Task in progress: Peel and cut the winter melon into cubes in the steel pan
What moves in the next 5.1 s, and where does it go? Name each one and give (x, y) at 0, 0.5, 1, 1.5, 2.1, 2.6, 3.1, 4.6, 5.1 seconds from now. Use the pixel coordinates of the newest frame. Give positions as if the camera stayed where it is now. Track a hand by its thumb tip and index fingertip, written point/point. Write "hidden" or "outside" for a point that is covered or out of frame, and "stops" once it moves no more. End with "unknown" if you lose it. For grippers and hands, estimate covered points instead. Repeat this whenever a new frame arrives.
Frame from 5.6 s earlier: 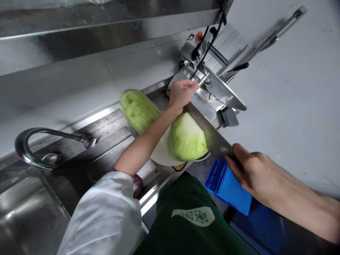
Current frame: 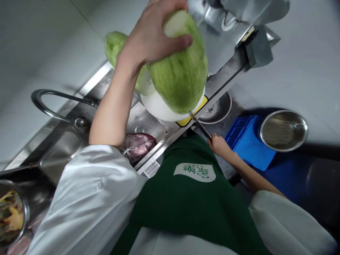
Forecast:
steel cleaver with black handle: (198, 124) (235, 101) (211, 55) (207, 55) (218, 6) (218, 6) (218, 6) hidden hidden
peeled winter melon piece: hidden (183, 66) (187, 59) (186, 57) (184, 63) (170, 72) (160, 74) (138, 141) (136, 128)
right hand: (209, 139)/(211, 140) (243, 124)/(247, 123) (219, 71)/(224, 68) (215, 67)/(217, 66) (176, 32)/outside (177, 62)/(148, 18) (220, 88)/(218, 83) (145, 128)/(145, 132) (143, 125)/(145, 125)

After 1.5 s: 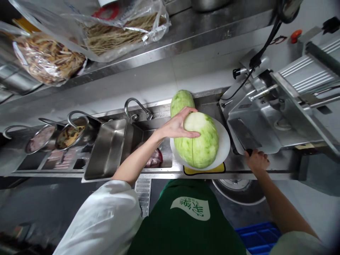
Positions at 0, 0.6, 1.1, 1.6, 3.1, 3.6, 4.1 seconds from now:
steel cleaver with black handle: (244, 136) (230, 130) (230, 130) (230, 130) hidden hidden hidden
peeled winter melon piece: (195, 140) (191, 143) (176, 143) (170, 141) (145, 155) (154, 144) (143, 133)
left hand: (199, 137)/(200, 113) (197, 137)/(199, 111) (192, 137)/(194, 114) (179, 138)/(182, 116) (136, 160)/(142, 150) unknown
right hand: (246, 151)/(251, 151) (194, 127)/(195, 106) (188, 139)/(185, 112) (202, 178)/(199, 174) (158, 150)/(156, 152) (161, 146)/(162, 146) (151, 149)/(152, 147)

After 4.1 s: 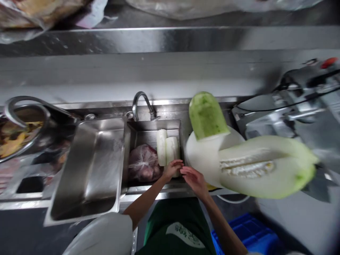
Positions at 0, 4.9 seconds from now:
right hand: (186, 174)/(184, 170) (222, 113)/(220, 115)

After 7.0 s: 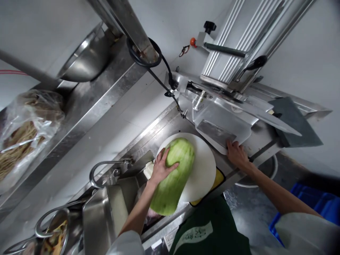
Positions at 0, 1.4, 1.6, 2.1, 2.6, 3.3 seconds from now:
steel cleaver with black handle: (216, 133) (187, 139) (182, 136) (183, 134) (183, 137) (185, 139)
right hand: (230, 151)/(228, 142) (202, 150)/(201, 153) (198, 147)/(196, 149) (201, 148)/(198, 150) (204, 150)/(201, 152) (200, 149)/(198, 151)

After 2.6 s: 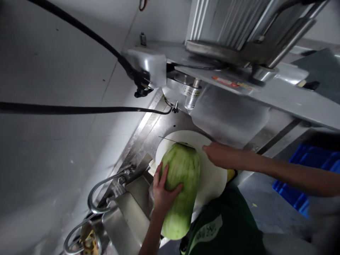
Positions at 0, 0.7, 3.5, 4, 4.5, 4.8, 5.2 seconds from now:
steel cleaver with black handle: (182, 144) (182, 145) hidden hidden outside outside (227, 197)
long peeled winter melon piece: (180, 190) (181, 189) (185, 158) (185, 158) (185, 158) (185, 158) (182, 169)
left hand: (178, 180)/(168, 162) (178, 180)/(169, 162) outside unknown

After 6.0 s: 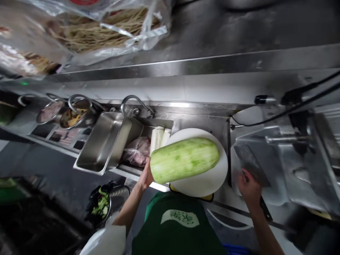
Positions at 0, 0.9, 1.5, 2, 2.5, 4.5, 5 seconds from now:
steel cleaver with black handle: (252, 168) (252, 168) (252, 168) (252, 168) hidden (190, 217) (198, 207)
long peeled winter melon piece: (184, 159) (213, 164) (202, 170) (197, 167) (195, 169) (185, 176) (185, 176)
left hand: (149, 157)/(161, 159) (162, 164)/(168, 160) (172, 181)/(175, 155) (190, 203)/(191, 183) (183, 199)/(189, 185) (219, 143)/(209, 159) (222, 154)/(208, 165)
right hand: (238, 171)/(240, 168) (252, 158)/(250, 157) (192, 193)/(213, 174) (244, 205)/(256, 199) unknown

